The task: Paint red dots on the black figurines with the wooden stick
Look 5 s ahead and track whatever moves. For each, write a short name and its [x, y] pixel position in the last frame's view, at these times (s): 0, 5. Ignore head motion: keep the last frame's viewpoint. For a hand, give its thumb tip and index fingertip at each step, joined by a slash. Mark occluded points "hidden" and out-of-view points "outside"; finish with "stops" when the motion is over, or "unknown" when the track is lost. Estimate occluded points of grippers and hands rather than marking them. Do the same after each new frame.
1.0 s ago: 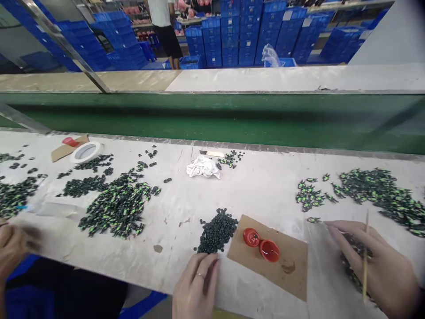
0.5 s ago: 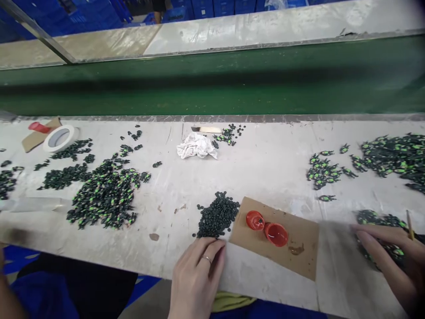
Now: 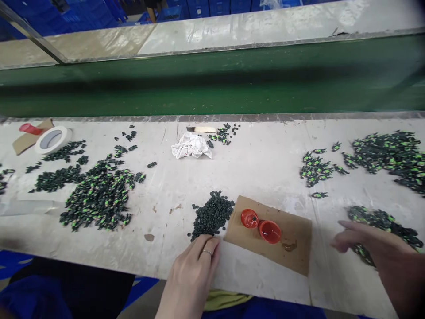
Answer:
right hand: [403, 253]/[344, 234] [282, 296]/[271, 296]

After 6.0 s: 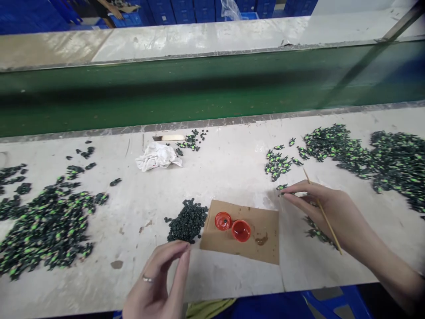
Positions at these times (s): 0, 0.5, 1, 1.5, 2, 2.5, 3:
thin wooden stick: [323, 211] [322, 210] [334, 232] [325, 231] [324, 233] [322, 235] [311, 246]
left hand: [184, 254]/[186, 252] [191, 243]/[197, 239] [187, 245]/[196, 244] [186, 243]/[193, 247] [189, 239]/[190, 248] [192, 236]/[197, 244] [190, 239]/[195, 250]
right hand: [281, 199]/[278, 200] [290, 192]/[288, 188] [320, 203]/[303, 203] [295, 216]/[293, 223] [289, 216]/[289, 224] [287, 216]/[286, 224] [273, 235]/[276, 241]

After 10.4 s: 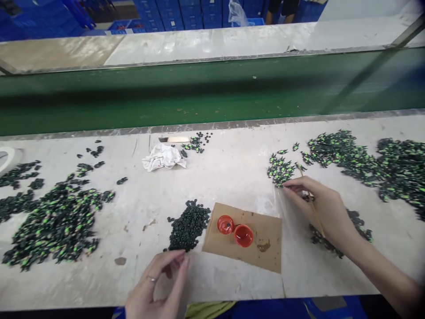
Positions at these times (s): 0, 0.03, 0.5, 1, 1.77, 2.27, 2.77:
thin wooden stick: [313, 206] [313, 205] [327, 216] [332, 227] hidden hidden [304, 246]
right hand: [286, 190]/[286, 192] [286, 190]/[285, 191] [299, 202]/[295, 197] [301, 211]/[299, 205] unknown

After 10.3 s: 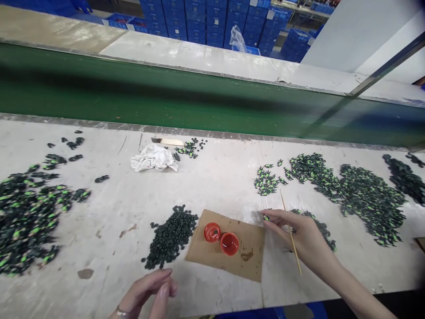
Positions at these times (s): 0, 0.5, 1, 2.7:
thin wooden stick: [291, 232] [301, 242] [279, 194] [286, 260]
black and green figurine: hidden [266, 212] [259, 185] hidden
black and green figurine: [266, 218] [269, 226] hidden [262, 203]
right hand: [266, 222]/[260, 219] [265, 227]/[261, 225] [260, 191]/[259, 187] [278, 254]/[258, 265]

